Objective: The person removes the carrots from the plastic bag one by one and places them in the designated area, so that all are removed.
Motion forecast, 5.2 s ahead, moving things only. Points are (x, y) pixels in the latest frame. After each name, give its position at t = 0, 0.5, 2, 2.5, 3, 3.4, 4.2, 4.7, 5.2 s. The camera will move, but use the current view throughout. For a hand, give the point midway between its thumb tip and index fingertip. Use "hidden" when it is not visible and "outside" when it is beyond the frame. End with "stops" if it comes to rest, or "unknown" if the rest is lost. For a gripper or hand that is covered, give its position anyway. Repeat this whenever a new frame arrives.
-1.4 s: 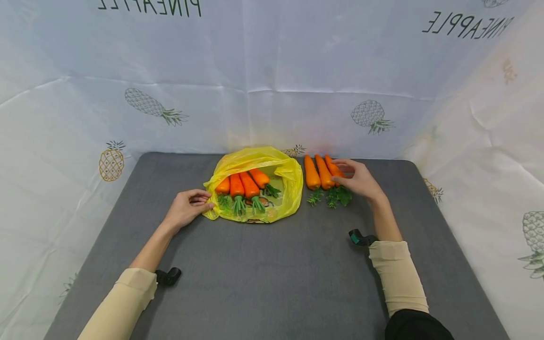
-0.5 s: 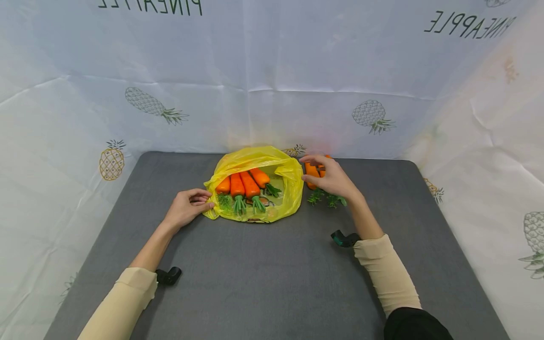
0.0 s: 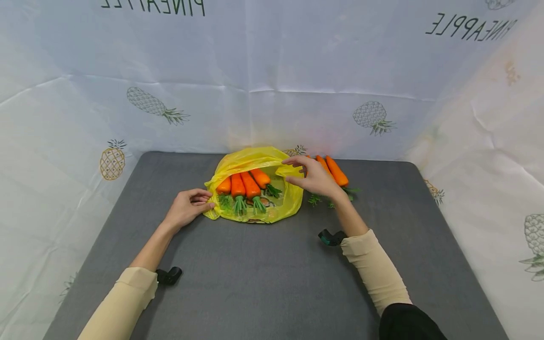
orange carrot with green leaves: (260, 177) (260, 177) (261, 179) (262, 180) (263, 181) (263, 184) (268, 176) (289, 164) (310, 157)
right hand: (283, 172) (270, 176) (257, 183) (258, 184) (261, 188) (263, 192) (271, 187) (294, 175) (315, 166)

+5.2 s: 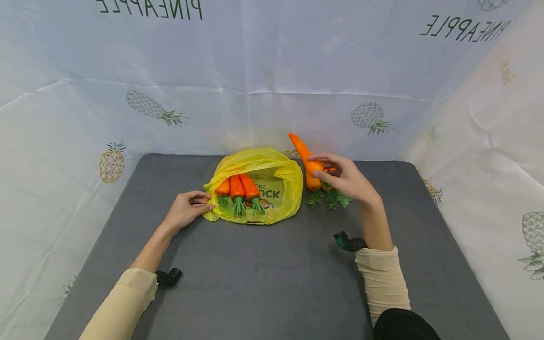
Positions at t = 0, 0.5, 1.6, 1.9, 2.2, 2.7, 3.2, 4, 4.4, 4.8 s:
orange carrot with green leaves: (308, 158) (333, 152) (354, 168) (353, 172) (350, 173) stops
right hand: (312, 166) (337, 159) (359, 172) (357, 176) (355, 178) (353, 179) (354, 177) (349, 165) (333, 162) (313, 163)

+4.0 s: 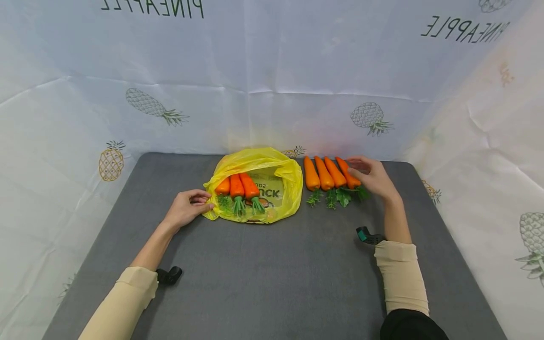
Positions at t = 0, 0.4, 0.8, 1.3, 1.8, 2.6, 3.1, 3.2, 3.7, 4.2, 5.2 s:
red-orange carrot with green stalks: (250, 186) (250, 186) (250, 186) (250, 186) (250, 186) (250, 186) (249, 187) (249, 186) (252, 187) (257, 177) (263, 182)
right hand: (348, 164) (333, 162) (313, 162) (295, 168) (275, 175) (251, 188) (245, 193) (244, 194) (245, 196) (250, 182) (269, 186)

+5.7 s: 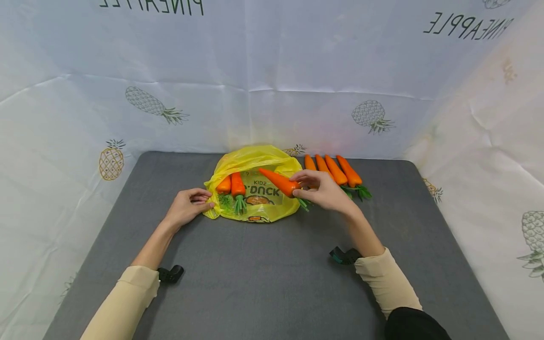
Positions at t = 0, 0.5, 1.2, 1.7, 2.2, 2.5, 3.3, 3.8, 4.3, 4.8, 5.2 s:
red-orange carrot with green stalks: (282, 183) (312, 169) (357, 162) (367, 167) (365, 173) stops
right hand: (292, 187) (326, 177) (371, 169) (381, 173) (379, 179) (376, 181) (377, 179) (372, 169) (333, 165) (291, 166) (270, 169)

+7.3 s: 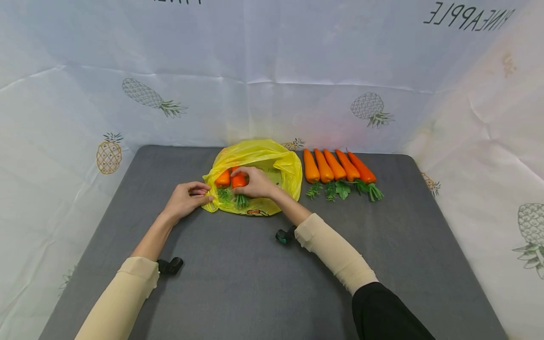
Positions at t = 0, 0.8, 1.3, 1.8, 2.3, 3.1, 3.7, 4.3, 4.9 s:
red-orange carrot with green stalks: (238, 178) (245, 177) (247, 181) (248, 189) (256, 190) (284, 186) (307, 193) (312, 203) (309, 206)
right hand: (230, 185) (238, 181) (242, 187) (244, 199) (253, 200) (282, 198) (305, 204) (311, 213) (309, 217)

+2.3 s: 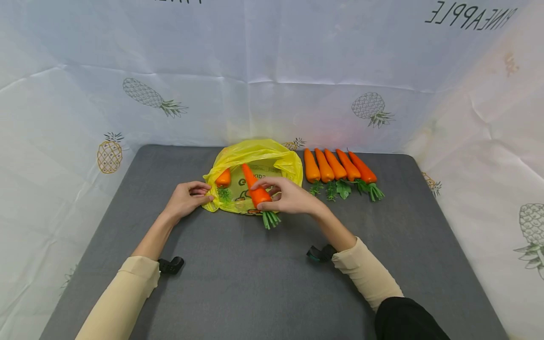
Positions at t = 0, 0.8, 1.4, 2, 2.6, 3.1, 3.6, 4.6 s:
red-orange carrot with green stalks: (257, 190) (285, 186) (308, 193) (313, 204) (310, 206) stops
right hand: (253, 200) (282, 198) (306, 204) (312, 213) (309, 217) (308, 218) (314, 209) (235, 181)

